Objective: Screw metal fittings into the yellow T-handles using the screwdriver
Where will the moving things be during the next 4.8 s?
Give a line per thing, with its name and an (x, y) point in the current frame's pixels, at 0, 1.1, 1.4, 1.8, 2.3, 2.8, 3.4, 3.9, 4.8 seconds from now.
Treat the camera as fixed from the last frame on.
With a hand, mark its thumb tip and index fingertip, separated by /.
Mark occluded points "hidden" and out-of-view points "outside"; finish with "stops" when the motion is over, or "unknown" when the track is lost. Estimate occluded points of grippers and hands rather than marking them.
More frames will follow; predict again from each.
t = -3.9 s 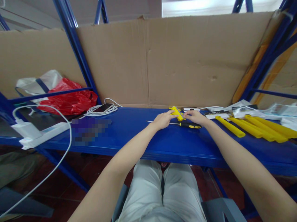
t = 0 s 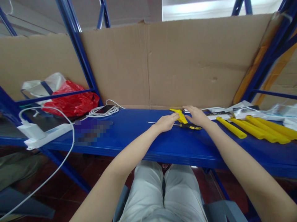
yellow plastic T-handle: (182, 117) (177, 115) (177, 115) (177, 115) (176, 113) (185, 110) (172, 110) (175, 112) (175, 111)
left hand: (172, 121)/(180, 118) (166, 119)/(174, 115) (167, 119)/(174, 115) (168, 119)/(175, 114) (170, 119)/(176, 110) (173, 121)/(179, 115) (174, 118)/(175, 114) (177, 120)/(177, 118) (179, 120)/(177, 119)
right hand: (186, 114)/(182, 107) (184, 116)/(184, 116) (183, 117)/(183, 117) (184, 115)/(184, 116) (178, 113)/(177, 111) (196, 104)/(196, 104) (194, 101)/(189, 104) (187, 113)/(185, 114) (186, 117)/(184, 119)

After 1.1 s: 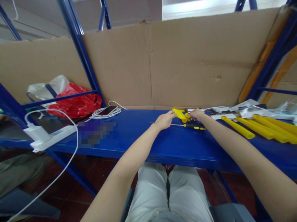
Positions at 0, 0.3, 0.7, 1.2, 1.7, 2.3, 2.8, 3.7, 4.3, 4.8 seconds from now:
yellow plastic T-handle: (181, 115) (180, 116) (180, 115) (179, 113) (188, 110) (175, 110) (179, 112) (178, 111) (177, 111) (177, 115)
left hand: (170, 119)/(177, 115) (170, 119)/(177, 115) (171, 119)/(178, 114) (173, 119)/(180, 110) (176, 121)/(183, 115) (177, 119)/(178, 114) (181, 121)/(181, 118) (183, 120)/(180, 119) (183, 120)/(182, 118) (165, 114)/(168, 114)
right hand: (187, 116)/(187, 116) (186, 117)/(186, 117) (187, 115)/(187, 116) (182, 113)/(180, 111) (200, 103)/(200, 103) (198, 101)/(192, 104) (190, 113)/(188, 114) (190, 117)/(187, 119) (190, 117)/(188, 120) (191, 117)/(190, 120)

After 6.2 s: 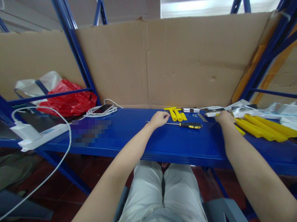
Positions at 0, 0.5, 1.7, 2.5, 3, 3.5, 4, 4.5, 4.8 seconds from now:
yellow plastic T-handle: (234, 126) (192, 106) (175, 117) (170, 114) (168, 115) (158, 112) (157, 116) stops
black and white packaging card: (214, 113) (185, 100) (167, 107) (168, 110) (168, 112) (170, 112) (189, 107) stops
left hand: (167, 117)/(171, 118) (172, 116)/(174, 109) (161, 102)/(164, 104) (149, 101)/(154, 104) (155, 106)/(156, 105) (157, 107)/(152, 105) (156, 110)/(155, 109) (157, 111)/(159, 109) (158, 111)/(160, 109)
right hand: (217, 117)/(220, 113) (188, 106)/(187, 104) (175, 111)/(177, 110) (174, 108)/(179, 112) (175, 110)/(179, 113) (177, 106)/(182, 111) (197, 104)/(198, 103) (196, 105)/(195, 103) (195, 107)/(195, 105)

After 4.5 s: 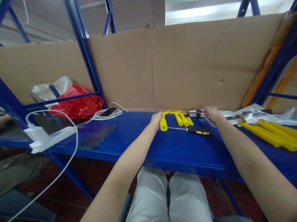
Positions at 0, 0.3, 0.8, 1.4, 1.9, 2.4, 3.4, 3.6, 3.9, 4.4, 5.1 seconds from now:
yellow plastic T-handle: (163, 122) (163, 123) (163, 122) (161, 127) (159, 128) stops
black and yellow screwdriver: (192, 130) (192, 130) (192, 130) (192, 130) (192, 129) (201, 113) (204, 111) stops
left hand: (162, 115)/(164, 113) (163, 115)/(165, 113) (165, 114)/(165, 112) (164, 117)/(166, 115) (166, 121)/(168, 119) (165, 121)/(166, 119) (164, 122)/(165, 121) stops
right hand: (203, 109)/(202, 107) (201, 112)/(201, 110) (201, 113)/(202, 111) (198, 125)/(200, 124) (196, 135)/(195, 130) (208, 113)/(204, 110) (212, 112)/(208, 108) stops

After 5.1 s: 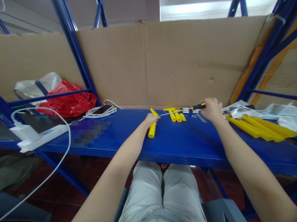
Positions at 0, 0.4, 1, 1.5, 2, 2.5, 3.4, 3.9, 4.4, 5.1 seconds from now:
black and yellow screwdriver: (195, 107) (195, 108) (195, 110) (196, 111) stops
right hand: (202, 108)/(199, 105) (199, 109)/(198, 105) (201, 110)/(199, 106) (200, 112)/(198, 109) (200, 112)/(199, 109) (200, 112)/(201, 110) (198, 114)/(199, 111) (199, 113)/(199, 111) (198, 115)/(197, 114) (196, 114)/(199, 113)

